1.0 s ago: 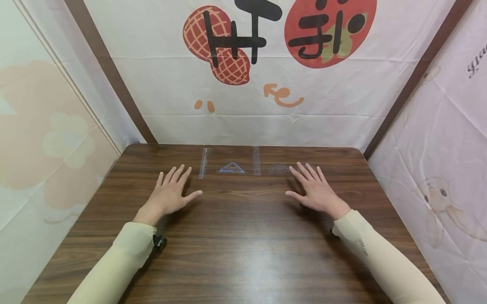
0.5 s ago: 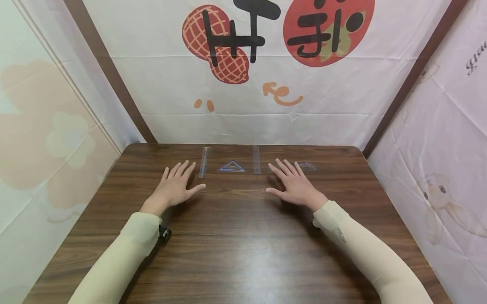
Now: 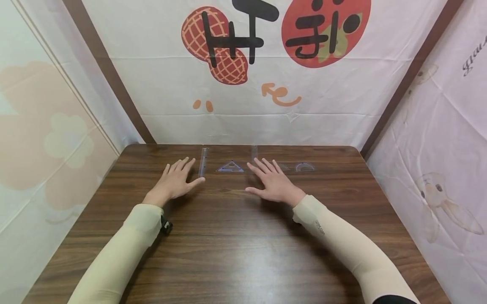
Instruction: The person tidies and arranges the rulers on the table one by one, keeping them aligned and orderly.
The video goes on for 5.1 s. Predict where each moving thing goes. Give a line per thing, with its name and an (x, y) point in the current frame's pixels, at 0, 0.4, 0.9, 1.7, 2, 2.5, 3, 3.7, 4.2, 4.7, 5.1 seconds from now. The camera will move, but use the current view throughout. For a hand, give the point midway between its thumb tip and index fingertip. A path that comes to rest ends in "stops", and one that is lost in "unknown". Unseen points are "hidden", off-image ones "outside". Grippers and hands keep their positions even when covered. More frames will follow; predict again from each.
right hand: (238, 176) (225, 176) unknown

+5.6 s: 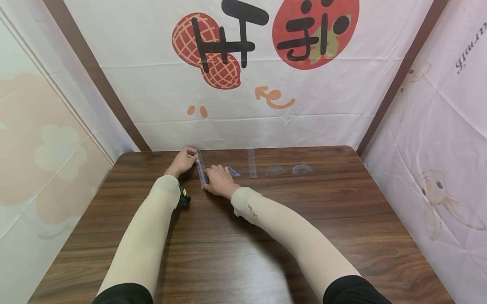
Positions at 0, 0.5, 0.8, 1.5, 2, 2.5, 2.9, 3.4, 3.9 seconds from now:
clear blue straight ruler: (201, 169) (202, 169) (204, 172) (205, 177) (208, 182) (210, 189) (211, 195) (212, 203) (212, 212)
left hand: (187, 154) (189, 155) (191, 156) (192, 161) (194, 168) (197, 175) (198, 180) (200, 187) (201, 194)
right hand: (193, 179) (195, 179) (196, 180) (197, 187) (200, 193) (203, 201) (205, 207) (207, 216) (205, 226)

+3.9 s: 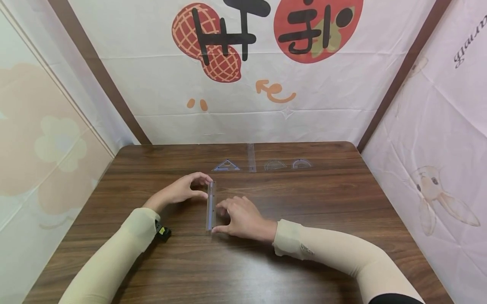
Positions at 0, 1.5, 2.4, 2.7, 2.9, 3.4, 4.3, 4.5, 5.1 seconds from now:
clear blue straight ruler: (212, 206) (210, 220) stops
left hand: (200, 188) (201, 202) (201, 202) (201, 202) (201, 201) (202, 199) (209, 180) (215, 176) (229, 163)
right hand: (205, 220) (204, 235) (205, 235) (205, 235) (205, 235) (205, 235) (220, 218) (224, 209) (235, 187)

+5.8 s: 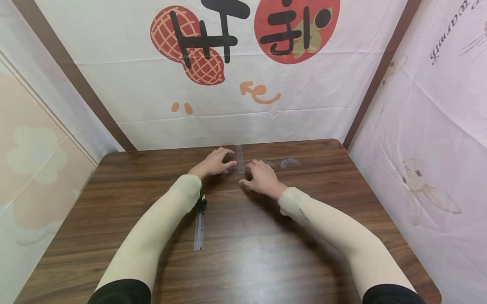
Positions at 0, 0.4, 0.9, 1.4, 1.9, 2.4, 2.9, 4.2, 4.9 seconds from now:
left hand: (225, 158) (225, 155) (228, 150) (227, 149) (227, 149) (228, 150) (228, 150) (228, 147) (226, 145)

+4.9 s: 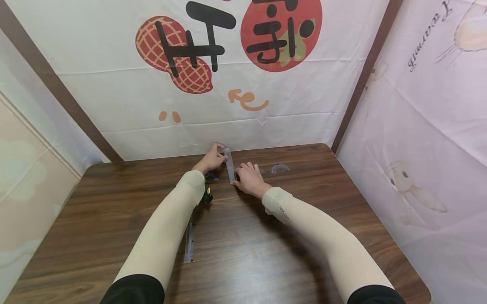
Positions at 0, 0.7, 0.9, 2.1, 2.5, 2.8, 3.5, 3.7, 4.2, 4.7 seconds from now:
clear gray straight ruler: (230, 166) (230, 166) (229, 167) (226, 174) (224, 181) (222, 186) (219, 195) (218, 198) (215, 207) (212, 215)
left hand: (216, 152) (216, 153) (215, 153) (211, 160) (207, 169) (205, 173) (203, 182) (202, 185) (200, 194) (197, 202)
right hand: (223, 177) (223, 180) (222, 181) (220, 187) (218, 193) (216, 197) (212, 207) (210, 211) (208, 219) (205, 227)

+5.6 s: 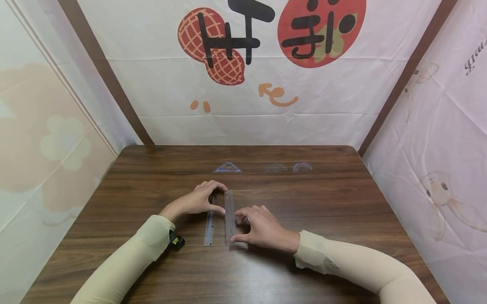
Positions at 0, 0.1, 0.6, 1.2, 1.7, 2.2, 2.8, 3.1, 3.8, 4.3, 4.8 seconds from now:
left hand: (216, 200) (216, 202) (215, 204) (215, 205) (216, 205) (216, 206) (216, 205) (216, 200) (214, 178) (213, 169) (216, 166)
right hand: (223, 227) (222, 228) (221, 231) (219, 233) (220, 234) (220, 235) (219, 235) (220, 231) (229, 201) (231, 181) (230, 172)

